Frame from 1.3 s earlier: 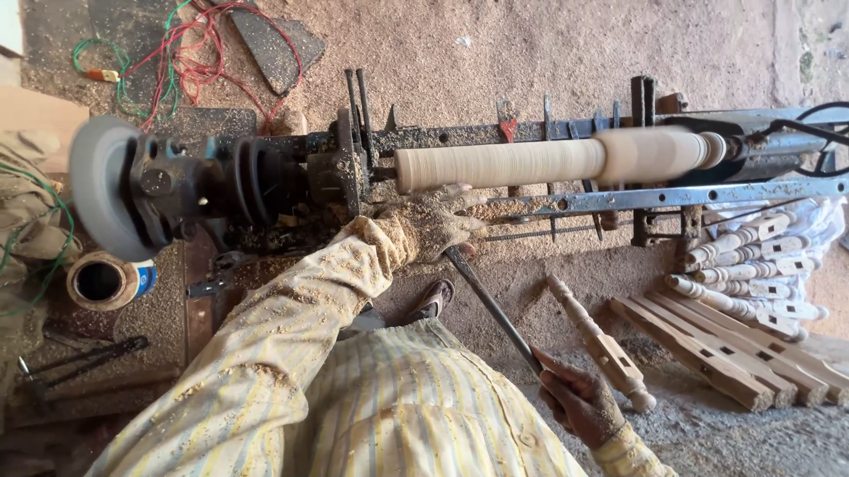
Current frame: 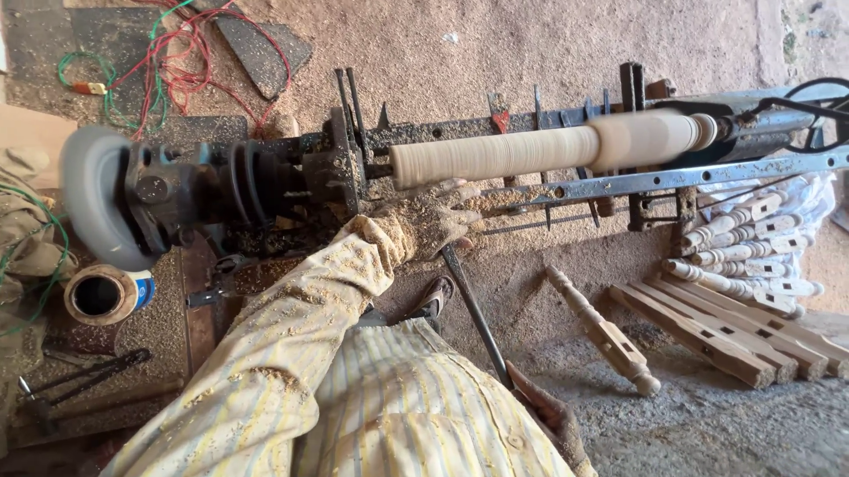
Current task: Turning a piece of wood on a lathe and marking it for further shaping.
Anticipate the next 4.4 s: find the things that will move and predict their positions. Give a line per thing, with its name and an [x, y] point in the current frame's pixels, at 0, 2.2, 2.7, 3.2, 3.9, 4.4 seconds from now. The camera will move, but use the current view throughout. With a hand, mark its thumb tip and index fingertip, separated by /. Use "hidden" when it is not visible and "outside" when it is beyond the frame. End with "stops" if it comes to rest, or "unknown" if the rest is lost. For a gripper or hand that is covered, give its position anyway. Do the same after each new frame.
long metal turning chisel: [480, 322] [485, 311] [486, 309] [493, 307] [496, 298] [494, 297]
right hand: [517, 474]/[513, 440] [543, 384]/[529, 358] unknown

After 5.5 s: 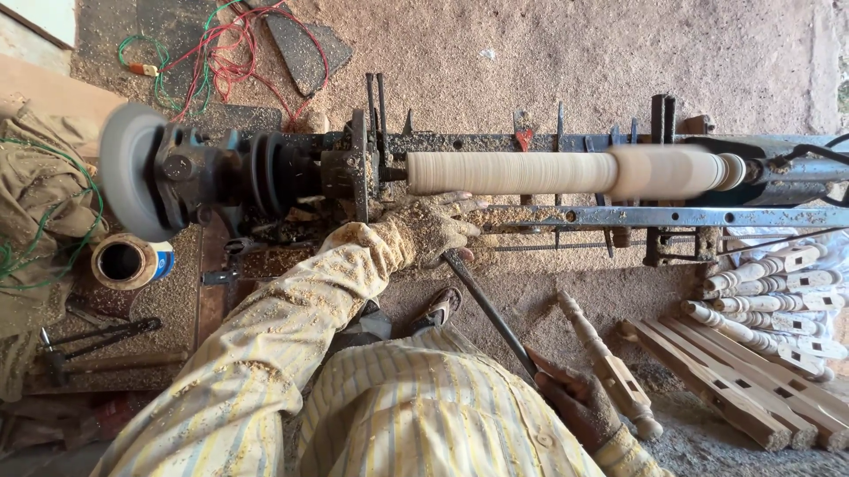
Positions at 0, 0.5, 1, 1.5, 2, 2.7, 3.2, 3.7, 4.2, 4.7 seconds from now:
long metal turning chisel: [491, 313] [490, 319] [490, 315] [496, 321] [507, 324] [542, 304] [555, 299] [400, 287] [214, 332] [51, 336]
left hand: [424, 283]/[431, 257] [414, 292]/[423, 263] [410, 283]/[421, 253] [421, 294]/[435, 262] [474, 278]/[491, 244] [457, 216]/[462, 160] [454, 252]/[449, 223] [401, 308]/[404, 293] [195, 325]/[207, 323] [107, 308]/[124, 318]
right hand: [538, 381]/[528, 357] [550, 431]/[542, 405] [552, 473]/[530, 441] [549, 398]/[535, 368] [553, 405]/[545, 373] [574, 386]/[565, 368] [563, 379]/[570, 394] [508, 328]/[504, 313] [439, 319]/[422, 303] [434, 327]/[424, 308]

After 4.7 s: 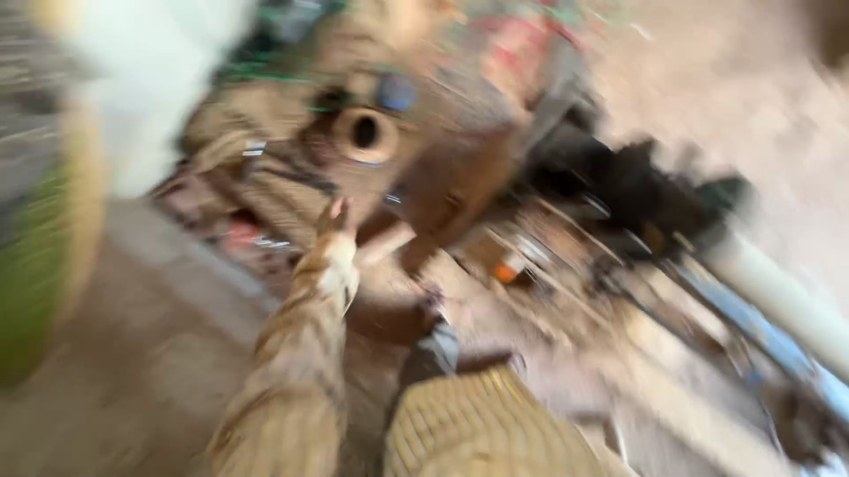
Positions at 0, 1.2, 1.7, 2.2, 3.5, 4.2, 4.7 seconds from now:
left hand: [326, 191]/[316, 202] [499, 237]/[470, 225] [741, 424]/[718, 383] [723, 287]/[685, 267] [699, 247]/[646, 213] [709, 269]/[700, 242] outside
right hand: [556, 419]/[554, 395] outside unknown

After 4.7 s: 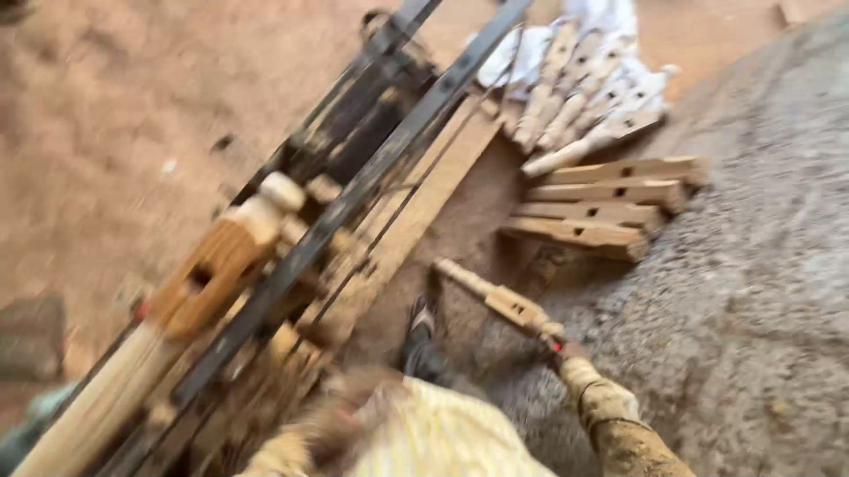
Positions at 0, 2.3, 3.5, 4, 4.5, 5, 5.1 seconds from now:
carved wooden furniture leg: [501, 299] [489, 247] [76, 302] [92, 305] [108, 285] stops
red pencil: [554, 347] [525, 233] [99, 148] [177, 156] [169, 156] [151, 154] [150, 154]
left hand: [363, 411]/[345, 390] [322, 438]/[304, 440] [75, 412]/outside outside outside outside outside
right hand: [543, 338]/[549, 340] [507, 259]/[513, 249] [140, 250]/[98, 195] [215, 219]/[130, 143] [210, 212]/[121, 139] [201, 209]/[105, 143] [198, 203]/[101, 143]

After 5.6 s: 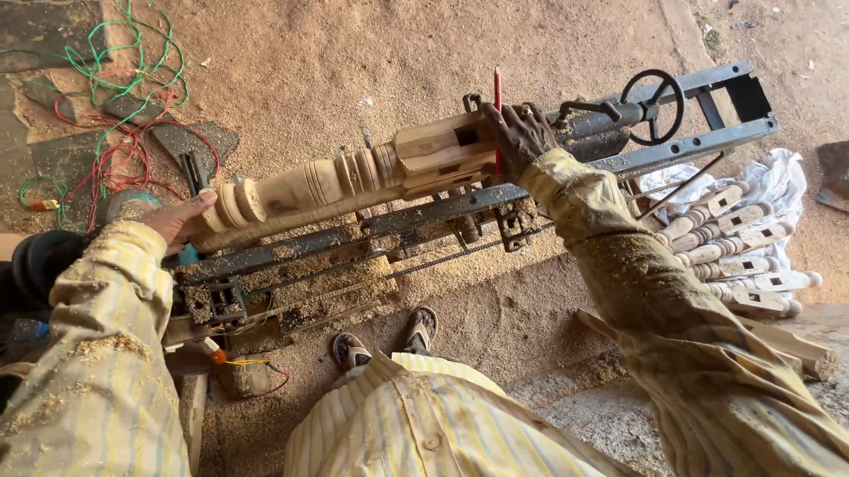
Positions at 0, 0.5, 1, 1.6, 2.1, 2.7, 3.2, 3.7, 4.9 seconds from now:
carved wooden furniture leg: [354, 174] [365, 168] [405, 161] [409, 157] [427, 146] [403, 150] [414, 146] [417, 142] [386, 144]
red pencil: [497, 119] [516, 163] [361, 236] [363, 223] [349, 219] [334, 223] [354, 217] [338, 219] [366, 207]
left hand: [213, 193]/[228, 202] [218, 197]/[236, 204] [280, 188]/[232, 189] [292, 173]/[279, 176] [309, 158]/[314, 159] [289, 166]/[261, 161] [296, 163]/[289, 162] [300, 159]/[291, 159] [264, 162]/[251, 158]
right hand: [487, 169]/[486, 99] [520, 137]/[489, 145] [329, 236]/[323, 234] [331, 218]/[351, 204] [316, 210]/[323, 201] [293, 211]/[298, 205] [324, 203]/[330, 199] [311, 206]/[315, 200] [352, 201]/[364, 193]

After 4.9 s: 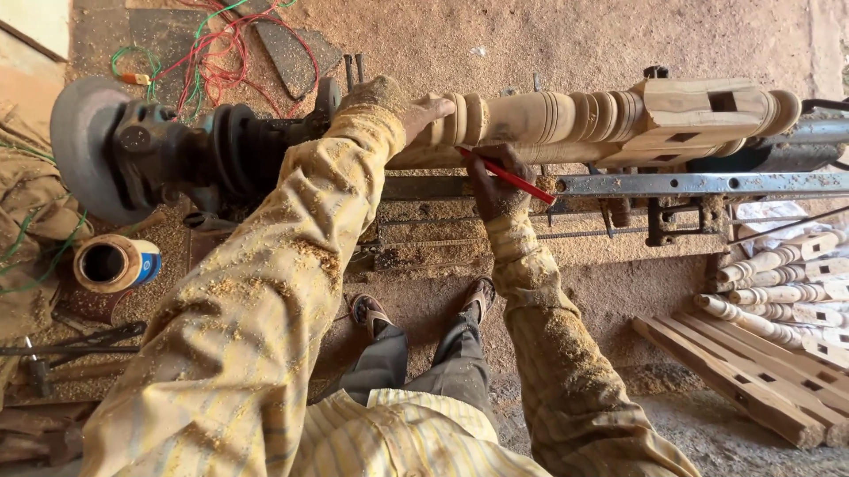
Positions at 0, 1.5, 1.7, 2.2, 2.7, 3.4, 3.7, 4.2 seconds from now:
carved wooden furniture leg: [590, 117] [590, 114] [589, 112] [590, 119] [565, 137] [542, 141] stops
red pencil: [507, 176] [522, 172] [519, 170] [520, 173] [589, 211] [570, 197] [570, 198] [582, 202]
left hand: [455, 101]/[419, 93] [452, 102]/[391, 86] [449, 104]/[419, 93] [455, 108]/[398, 97] [433, 136]/[379, 113] [398, 145]/[352, 144] [398, 143]/[363, 137] [395, 134]/[363, 126]
right hand: [495, 167]/[509, 160] [503, 161]/[522, 157] [503, 164]/[523, 158] [487, 159]/[507, 151] [551, 186]/[550, 183] [537, 178]/[544, 169] [536, 179]/[547, 168] [546, 179]/[559, 172]

